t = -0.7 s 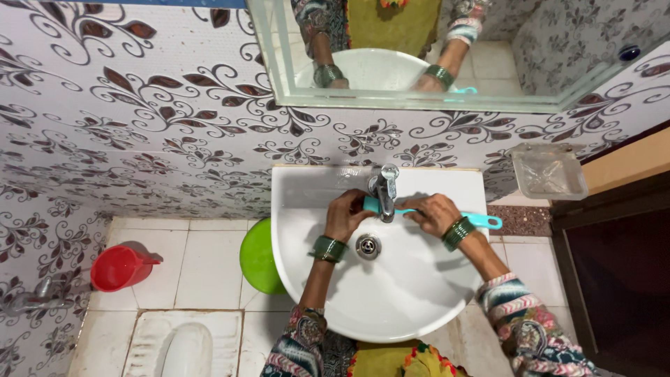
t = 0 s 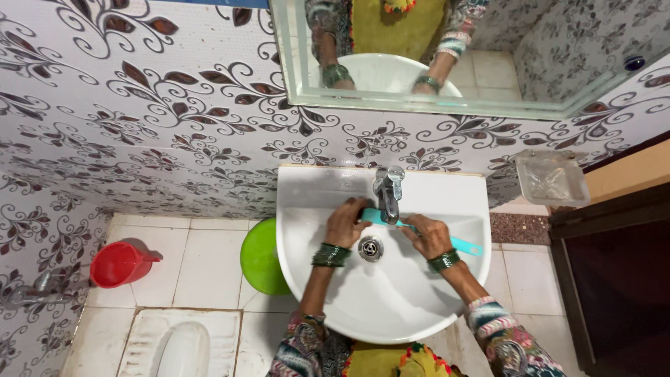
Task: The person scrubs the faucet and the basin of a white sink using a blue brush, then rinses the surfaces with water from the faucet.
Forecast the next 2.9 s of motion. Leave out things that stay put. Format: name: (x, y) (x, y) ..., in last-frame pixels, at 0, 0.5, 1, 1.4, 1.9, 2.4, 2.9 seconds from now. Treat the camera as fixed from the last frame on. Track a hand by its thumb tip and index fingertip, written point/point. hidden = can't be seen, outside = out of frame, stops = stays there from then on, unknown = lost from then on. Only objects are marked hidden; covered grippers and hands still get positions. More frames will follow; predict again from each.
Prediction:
blue long-handled scrub brush: (419, 229) (400, 225) (382, 232) (351, 231) (345, 255) (337, 257) (354, 288)
left hand: (369, 223)/(366, 205) (346, 225)/(343, 208) (328, 227)/(326, 218) (301, 227)/(305, 216) (309, 232)/(306, 229) (301, 239)/(300, 235) (322, 271)/(318, 270)
right hand: (400, 229)/(405, 223) (381, 224)/(384, 218) (365, 229)/(368, 223) (336, 229)/(340, 224) (328, 247)/(334, 246) (321, 255)/(319, 248) (348, 290)/(342, 287)

